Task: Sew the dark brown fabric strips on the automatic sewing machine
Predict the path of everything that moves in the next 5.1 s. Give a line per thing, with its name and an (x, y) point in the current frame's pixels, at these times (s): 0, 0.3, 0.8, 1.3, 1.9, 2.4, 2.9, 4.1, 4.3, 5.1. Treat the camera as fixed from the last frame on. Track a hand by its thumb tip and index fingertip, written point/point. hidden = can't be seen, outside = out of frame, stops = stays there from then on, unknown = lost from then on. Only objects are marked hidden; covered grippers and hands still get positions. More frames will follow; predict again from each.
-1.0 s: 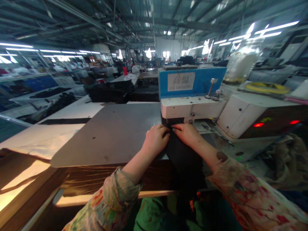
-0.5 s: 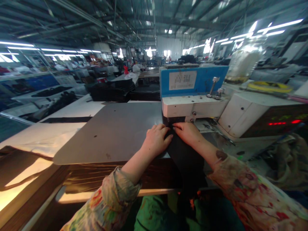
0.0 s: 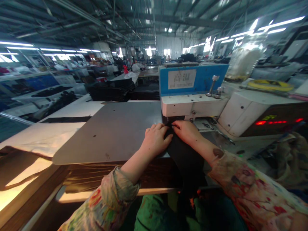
dark brown fabric strip: (187, 163) (186, 162) (186, 162) (185, 159) (183, 155) (180, 150) (178, 145) (174, 139) (173, 137) (159, 120)

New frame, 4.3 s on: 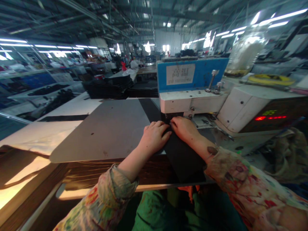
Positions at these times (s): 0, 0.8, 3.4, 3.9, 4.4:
dark brown fabric strip: (171, 133) (157, 117) (164, 143) (153, 182) (154, 214)
left hand: (171, 133)/(170, 128) (171, 133)/(170, 128) (210, 183)/(205, 178) (112, 178)/(119, 176) (136, 184)/(135, 187)

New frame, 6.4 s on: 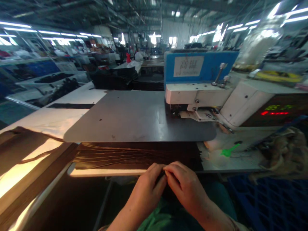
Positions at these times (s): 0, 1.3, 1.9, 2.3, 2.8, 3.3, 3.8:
dark brown fabric strip: (167, 191) (182, 193) (178, 189) (178, 192) (176, 190) (175, 189) (180, 196)
squeeze bottle with green nozzle: (221, 158) (222, 175) (220, 177) (227, 167) (223, 174) (225, 157) (225, 157)
left hand: (166, 176)/(171, 176) (181, 182)/(180, 175) (179, 177)/(180, 172) (180, 178)/(184, 174) (175, 176)/(178, 174) (175, 170)/(173, 174) (176, 179)/(180, 185)
right hand: (169, 174)/(164, 173) (220, 181)/(222, 163) (228, 186)/(215, 163) (245, 179)/(220, 160) (224, 180)/(217, 160) (225, 166)/(238, 156) (184, 182)/(179, 179)

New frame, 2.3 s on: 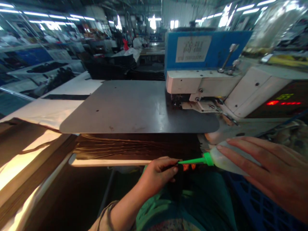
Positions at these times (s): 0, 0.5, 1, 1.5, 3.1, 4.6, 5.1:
dark brown fabric strip: (177, 182) (175, 180) (174, 179) (179, 186) (145, 166) hidden hidden
squeeze bottle with green nozzle: (229, 159) (222, 165) (226, 149) stops
left hand: (179, 169)/(184, 165) (175, 167)/(178, 165) (174, 161)/(173, 165) (176, 170)/(179, 176) (65, 153)/(69, 153) unknown
right hand: (247, 171)/(223, 152) (223, 171)/(217, 152) (224, 157)/(238, 148) (183, 173)/(178, 170) unknown

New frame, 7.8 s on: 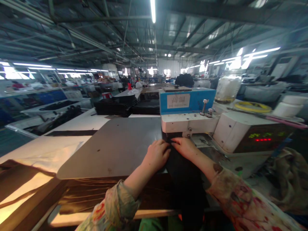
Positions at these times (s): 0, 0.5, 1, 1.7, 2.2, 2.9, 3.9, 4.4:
dark brown fabric strip: (187, 181) (188, 181) (186, 179) (183, 174) (180, 168) (177, 160) (170, 145) (159, 135)

